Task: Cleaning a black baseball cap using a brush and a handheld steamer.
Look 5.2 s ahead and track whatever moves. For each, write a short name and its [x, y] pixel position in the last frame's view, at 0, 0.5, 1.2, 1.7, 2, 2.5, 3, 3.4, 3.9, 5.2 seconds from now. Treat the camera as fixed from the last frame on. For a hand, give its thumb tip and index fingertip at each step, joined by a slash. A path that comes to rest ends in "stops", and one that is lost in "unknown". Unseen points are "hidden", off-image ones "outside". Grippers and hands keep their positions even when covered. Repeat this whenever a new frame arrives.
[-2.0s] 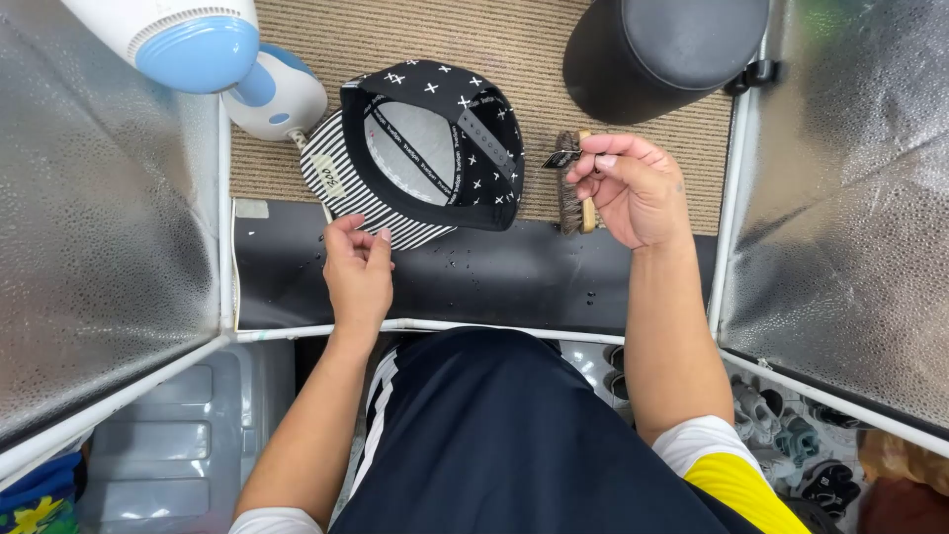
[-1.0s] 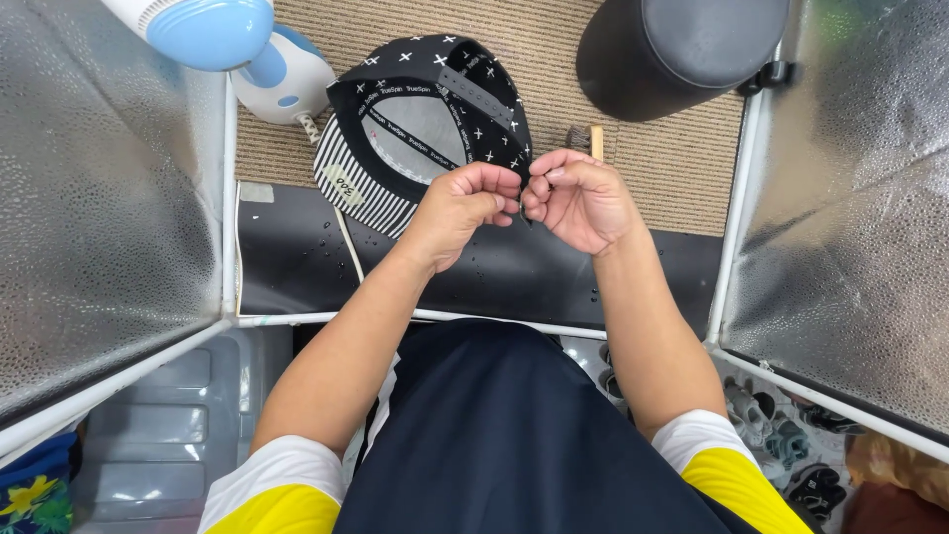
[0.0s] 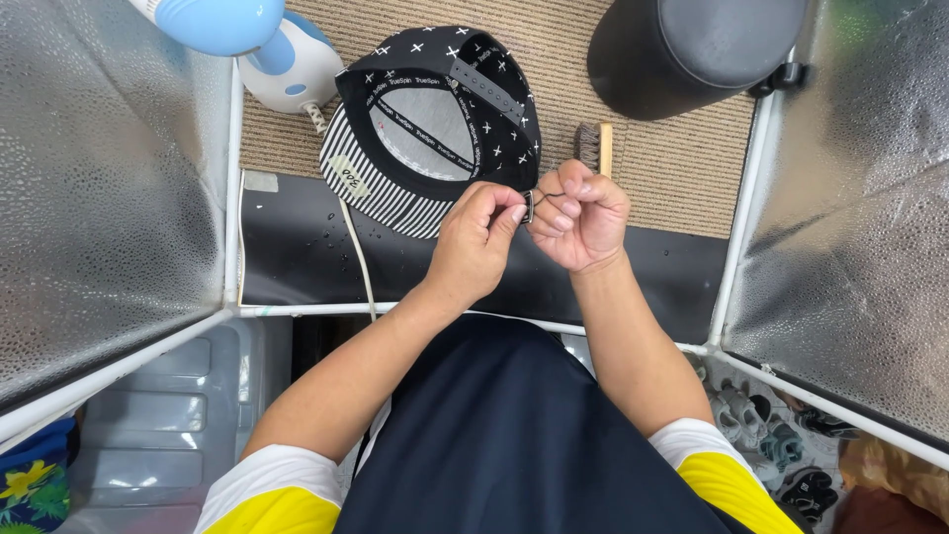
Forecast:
small black hang tag with string: [529, 208] [482, 195] [482, 184] [497, 174] [497, 143] [501, 128] [494, 152] [499, 134] [507, 131] [513, 128]
left hand: [519, 202]/[522, 201] [458, 203]/[472, 190] [461, 194]/[461, 177] [499, 178]/[498, 171] [503, 148]/[500, 142] [506, 113]/[494, 110] [507, 127]/[493, 126] [496, 144]/[500, 134] [497, 127]/[501, 116] [510, 127]/[515, 109]
right hand: [578, 190]/[573, 188] [552, 196]/[548, 179] [546, 203]/[545, 187] [509, 170]/[500, 163] [509, 135]/[498, 128] [532, 86]/[492, 77] [523, 100]/[530, 101] [542, 118]/[560, 121] [508, 129]/[512, 109] [522, 132]/[516, 126]

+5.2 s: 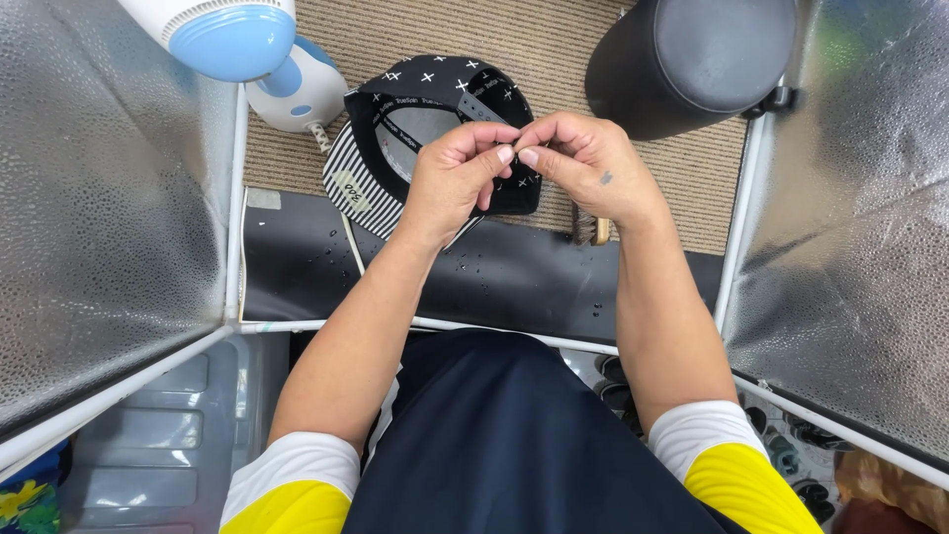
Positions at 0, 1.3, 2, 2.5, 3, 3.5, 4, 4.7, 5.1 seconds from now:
left hand: [511, 149]/[517, 133] [509, 151]/[507, 152] [510, 153]/[508, 151] [516, 155]/[499, 164] [503, 153]/[508, 149] [510, 163]/[514, 154] [500, 147]/[502, 144] stops
right hand: [524, 155]/[518, 150] [520, 141]/[519, 144] [523, 134]/[524, 137] [519, 140]/[519, 143] [524, 157]/[522, 156] [516, 152]/[523, 155] [521, 151]/[521, 152] [534, 130]/[541, 135] [517, 150]/[519, 136]

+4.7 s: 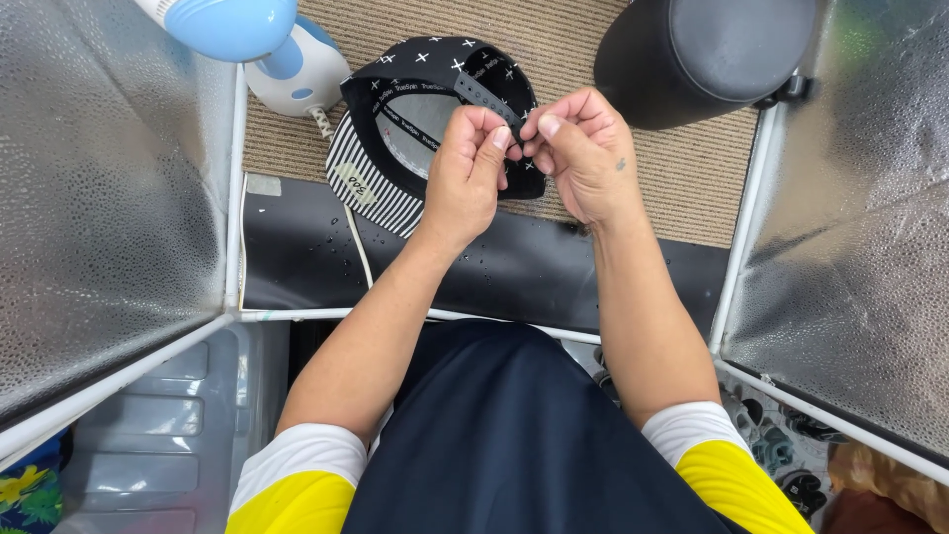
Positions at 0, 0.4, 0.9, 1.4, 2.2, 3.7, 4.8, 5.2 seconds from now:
left hand: [503, 131]/[504, 137] [502, 136]/[505, 137] [511, 135]/[516, 133] [520, 132]/[509, 133] [505, 129]/[505, 116] [510, 145]/[512, 148] [512, 147]/[513, 130] [509, 147]/[515, 126]
right hand: [541, 118]/[548, 123] [522, 139]/[525, 124] [518, 139]/[520, 125] [511, 147]/[517, 123] [520, 137]/[531, 124] [524, 144]/[526, 137] [532, 139]/[538, 129] [530, 138]/[539, 130]

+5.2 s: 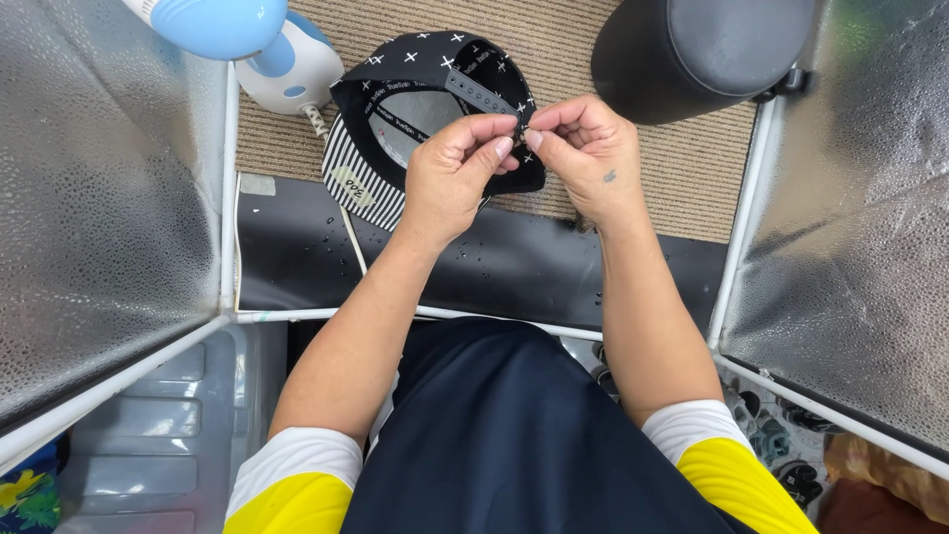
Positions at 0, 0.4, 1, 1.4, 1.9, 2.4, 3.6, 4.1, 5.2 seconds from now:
left hand: [507, 143]/[513, 122] [511, 143]/[515, 128] [512, 146]/[513, 147] [507, 145]/[513, 147] [504, 142]/[507, 143] [497, 145]/[507, 134] [504, 134]/[511, 125] [499, 137]/[502, 124] [503, 136]/[510, 124]
right hand: [529, 135]/[538, 126] [525, 136]/[534, 125] [530, 143]/[530, 136] [529, 143]/[524, 148] [513, 158]/[507, 160] [511, 157]/[506, 155] [526, 144]/[556, 133] [527, 134]/[546, 106] [536, 116]/[542, 106]

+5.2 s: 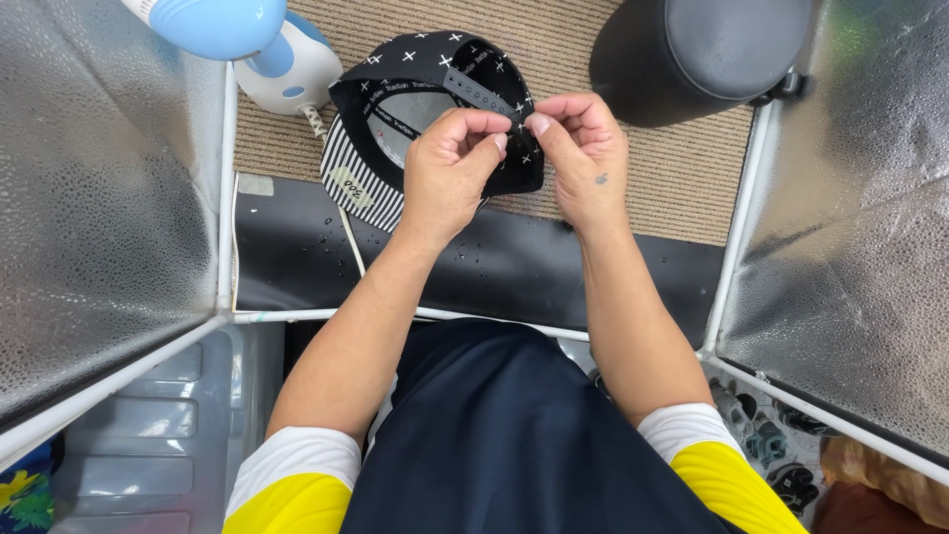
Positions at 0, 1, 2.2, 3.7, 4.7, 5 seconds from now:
small black hang tag with string: [517, 131] [517, 125] [500, 117] [513, 125] stops
left hand: [502, 139]/[509, 128] [519, 124]/[520, 118] [486, 126]/[489, 113] [504, 116]/[515, 119] [499, 115]/[506, 120] [511, 129]/[516, 132]
right hand: [535, 119]/[540, 110] [523, 133]/[520, 117] [518, 119]/[523, 111] [513, 130]/[513, 121] [517, 124]/[526, 115] [518, 129]/[524, 118]

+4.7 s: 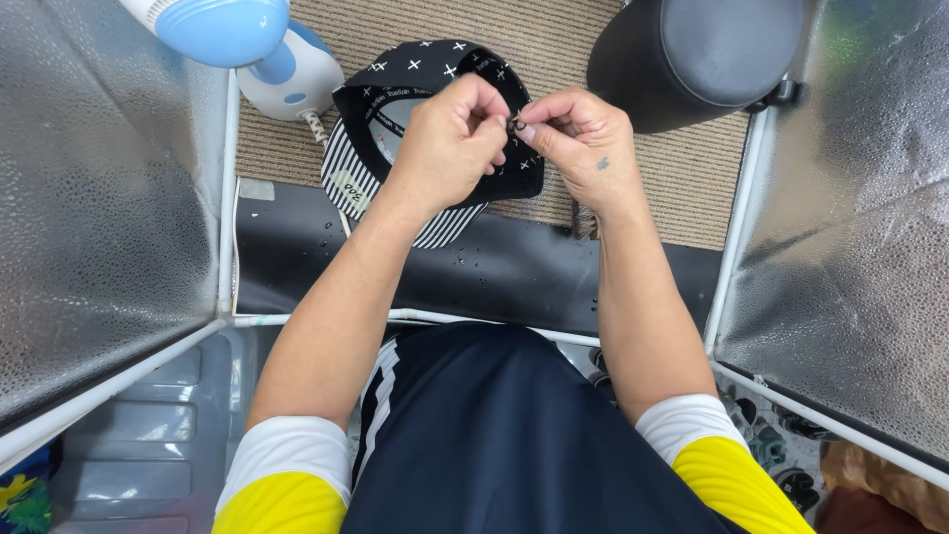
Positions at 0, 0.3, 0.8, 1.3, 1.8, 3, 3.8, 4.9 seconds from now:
small black hang tag with string: [513, 126] [517, 130] [519, 120] [516, 120] [511, 115] [506, 115] [500, 85] [483, 147]
left hand: [498, 120]/[505, 126] [510, 134]/[515, 137] [515, 127]/[513, 128] [507, 119]/[511, 128] [501, 113]/[508, 124] [495, 120]/[493, 121] [495, 121]/[494, 128] [476, 168]/[470, 170]
right hand: [516, 129]/[525, 121] [517, 135]/[523, 124] [518, 114]/[528, 107] [518, 112]/[544, 93] [513, 123]/[518, 101] [520, 114]/[511, 110] [504, 141]/[509, 113] [529, 102]/[531, 98]

